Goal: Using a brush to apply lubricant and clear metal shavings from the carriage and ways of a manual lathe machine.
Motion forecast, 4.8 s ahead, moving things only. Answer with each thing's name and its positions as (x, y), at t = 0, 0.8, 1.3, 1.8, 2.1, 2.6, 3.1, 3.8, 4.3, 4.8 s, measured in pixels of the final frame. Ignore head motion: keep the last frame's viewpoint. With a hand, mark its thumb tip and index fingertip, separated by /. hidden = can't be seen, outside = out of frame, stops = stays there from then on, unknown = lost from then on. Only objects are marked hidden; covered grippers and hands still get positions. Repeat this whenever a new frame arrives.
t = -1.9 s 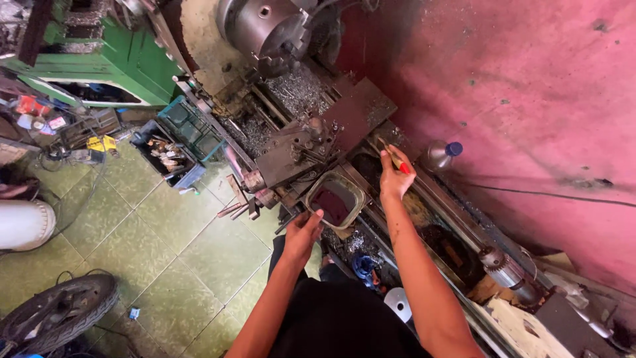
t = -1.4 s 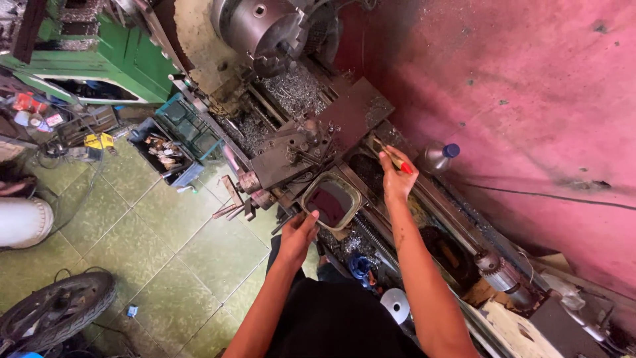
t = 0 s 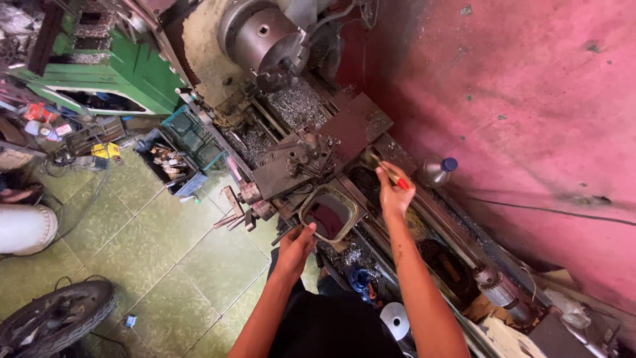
wooden paintbrush with red tip: (386, 170) (387, 163) (389, 158) (394, 164) (398, 155) (399, 147) (400, 146) (400, 144) (404, 141) (397, 146)
right hand: (377, 165)/(384, 160) (377, 160)/(384, 156) (381, 155)/(388, 152) (386, 159)/(393, 157) (392, 152)/(397, 150) (394, 144)/(399, 141) (393, 145)/(398, 142) (398, 141)/(402, 140) (400, 139)/(404, 137) (390, 144)/(397, 138)

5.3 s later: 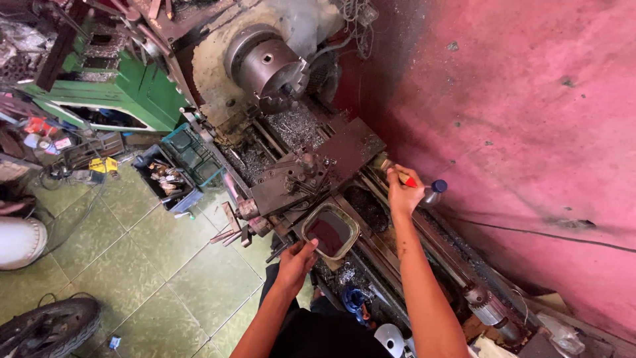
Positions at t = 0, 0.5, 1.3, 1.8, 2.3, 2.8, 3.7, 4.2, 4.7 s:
wooden paintbrush with red tip: (396, 172) (386, 177) (389, 177) (397, 168) (393, 167) (397, 165) (403, 164) stops
left hand: (321, 237)/(312, 240) (315, 242)/(314, 240) stops
right hand: (388, 168)/(394, 164) (382, 174)/(384, 170) (385, 172)/(389, 170) (394, 163)/(398, 161) (394, 166)/(394, 160) (394, 159)/(396, 158) (400, 157)/(402, 156) stops

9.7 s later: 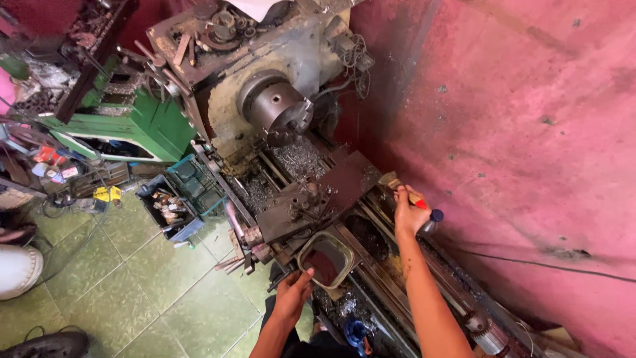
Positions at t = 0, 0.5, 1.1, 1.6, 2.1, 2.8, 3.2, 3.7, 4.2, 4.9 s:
wooden paintbrush with red tip: (404, 192) (404, 189) (405, 190) (402, 194) (400, 195) (400, 196) (395, 198) stops
right hand: (403, 189)/(406, 188) (403, 185)/(405, 184) (403, 187)/(403, 186) (397, 188)/(398, 188) (395, 192)/(397, 192) (398, 192)/(399, 191) (394, 195)/(394, 194) stops

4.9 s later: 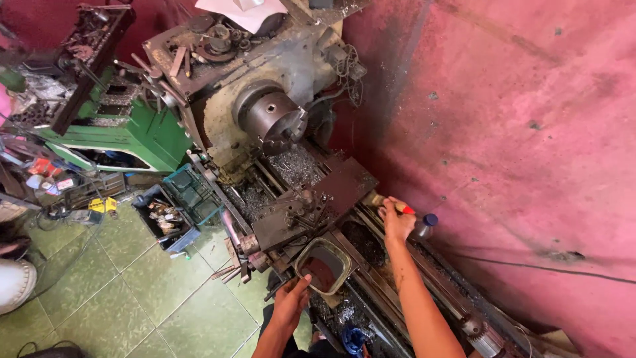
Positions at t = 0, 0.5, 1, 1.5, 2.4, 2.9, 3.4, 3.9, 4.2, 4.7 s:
wooden paintbrush with red tip: (391, 204) (391, 207) (392, 209) (391, 207) (371, 231) (332, 272) (334, 268) (370, 251) (403, 218) (389, 209)
right hand: (389, 202)/(390, 200) (389, 204)/(390, 202) (388, 205)/(389, 203) (390, 204)/(390, 203) (368, 232)/(371, 226) (326, 272)/(326, 271) (328, 269)/(327, 268) (365, 252)/(367, 246) (401, 215)/(404, 217) (384, 203)/(388, 204)

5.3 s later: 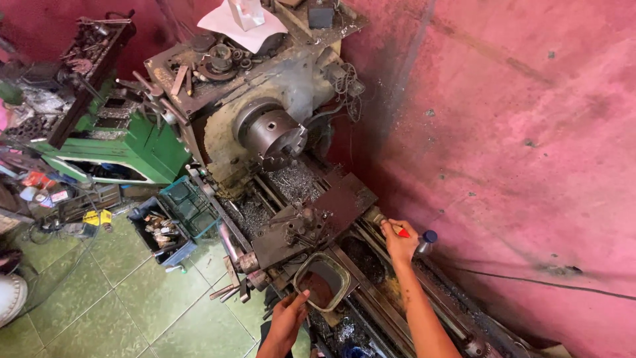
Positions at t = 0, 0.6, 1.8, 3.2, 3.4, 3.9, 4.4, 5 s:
wooden paintbrush with red tip: (390, 224) (388, 225) (390, 228) (393, 237) (393, 238) (393, 237) (396, 236) (386, 227)
square plastic tub of oil: (322, 281) (321, 281) (326, 275) (335, 274) (336, 270) (334, 271) (329, 277) (328, 275)
left hand: (306, 292)/(306, 292) (305, 291)/(304, 291) (310, 283)/(304, 287) (318, 278)/(315, 276) (320, 275)/(316, 273) (316, 275)/(313, 275) (313, 277)/(308, 277) (310, 277)/(309, 278)
right hand: (386, 219)/(388, 221) (385, 224)/(387, 223) (384, 224)/(387, 223) (390, 233)/(393, 234) (391, 236)/(394, 236) (391, 234)/(394, 234) (392, 230)/(395, 231) (382, 224)/(384, 225)

